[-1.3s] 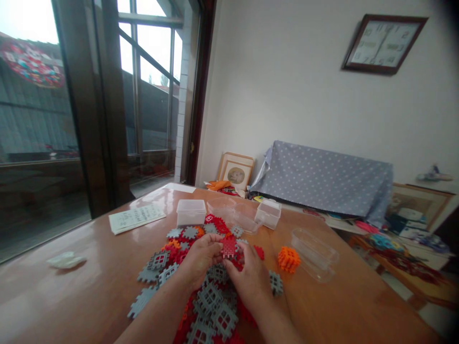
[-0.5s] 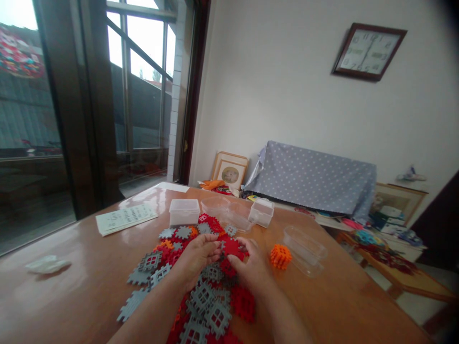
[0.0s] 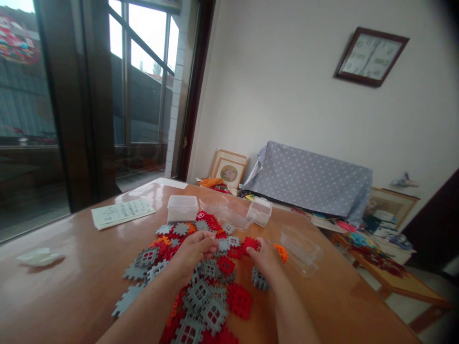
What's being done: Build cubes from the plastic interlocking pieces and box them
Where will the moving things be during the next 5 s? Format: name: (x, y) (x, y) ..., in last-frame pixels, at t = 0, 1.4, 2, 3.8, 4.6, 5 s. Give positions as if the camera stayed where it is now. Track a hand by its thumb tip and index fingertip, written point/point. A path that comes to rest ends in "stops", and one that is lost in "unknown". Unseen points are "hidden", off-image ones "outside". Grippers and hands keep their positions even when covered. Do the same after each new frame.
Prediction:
left hand: (217, 238)/(216, 239) (218, 238)/(216, 240) (215, 236)/(213, 238) (185, 246)/(181, 242) (186, 238)/(190, 239) (190, 240)/(192, 239)
right hand: (249, 247)/(253, 244) (250, 253)/(250, 251) (260, 245)/(258, 234) (228, 273)/(223, 271) (227, 274)/(221, 272) (228, 265)/(224, 262)

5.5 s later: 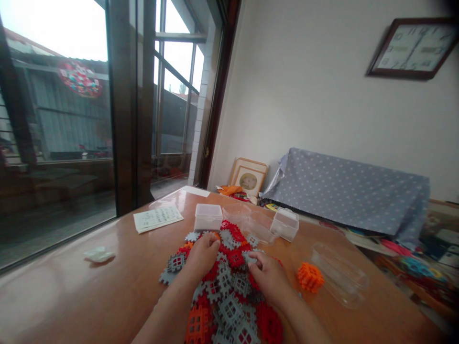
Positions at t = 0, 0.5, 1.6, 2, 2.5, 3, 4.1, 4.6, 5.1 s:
left hand: (219, 243)/(219, 248) (227, 238)/(226, 242) (222, 231)/(225, 241) (221, 230)/(222, 238) (234, 254)/(237, 258) (239, 266)/(240, 263) (242, 264)/(241, 267) (243, 265)/(241, 267) unknown
right hand: (251, 264)/(247, 257) (242, 268)/(239, 262) (227, 283)/(226, 270) (252, 261)/(248, 251) (264, 261)/(264, 250) (256, 256)/(255, 249) (285, 249)/(281, 243) (276, 259)/(274, 253) (251, 259)/(247, 251)

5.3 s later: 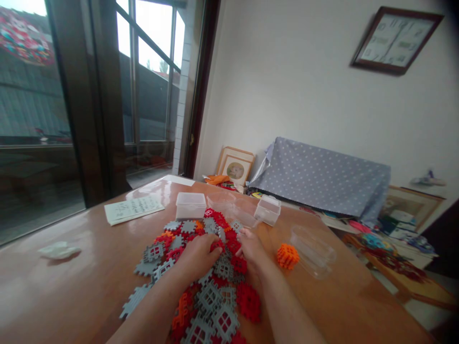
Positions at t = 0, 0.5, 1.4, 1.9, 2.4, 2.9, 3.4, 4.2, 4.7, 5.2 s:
stack of gray window pieces: (270, 279) (270, 279) (275, 276) (276, 276) (276, 276) (276, 277) (275, 277) (268, 271) (267, 271) (263, 273)
right hand: (238, 237)/(235, 230) (263, 232)/(262, 226) (279, 291)/(270, 258) (276, 286)/(271, 259) (275, 289)/(270, 258) (278, 293)/(268, 257) (276, 291)/(268, 268) (270, 286)/(263, 254) (268, 283)/(263, 256) (264, 270)/(258, 265)

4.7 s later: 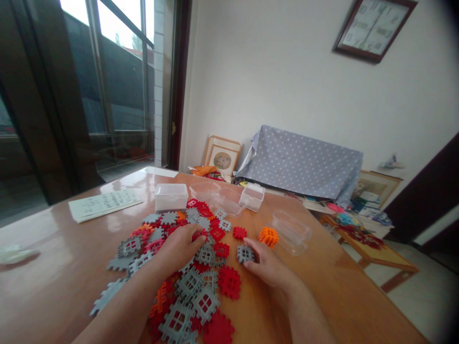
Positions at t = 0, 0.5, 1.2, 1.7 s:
gray window piece: (206, 254) (206, 254) (209, 256) (214, 233)
left hand: (205, 236)/(206, 236) (203, 238)/(207, 236) (203, 265)/(209, 258) (211, 233)/(207, 237)
right hand: (247, 264)/(244, 240) (242, 253)/(237, 249) (220, 281)/(217, 277) (223, 261)/(220, 249)

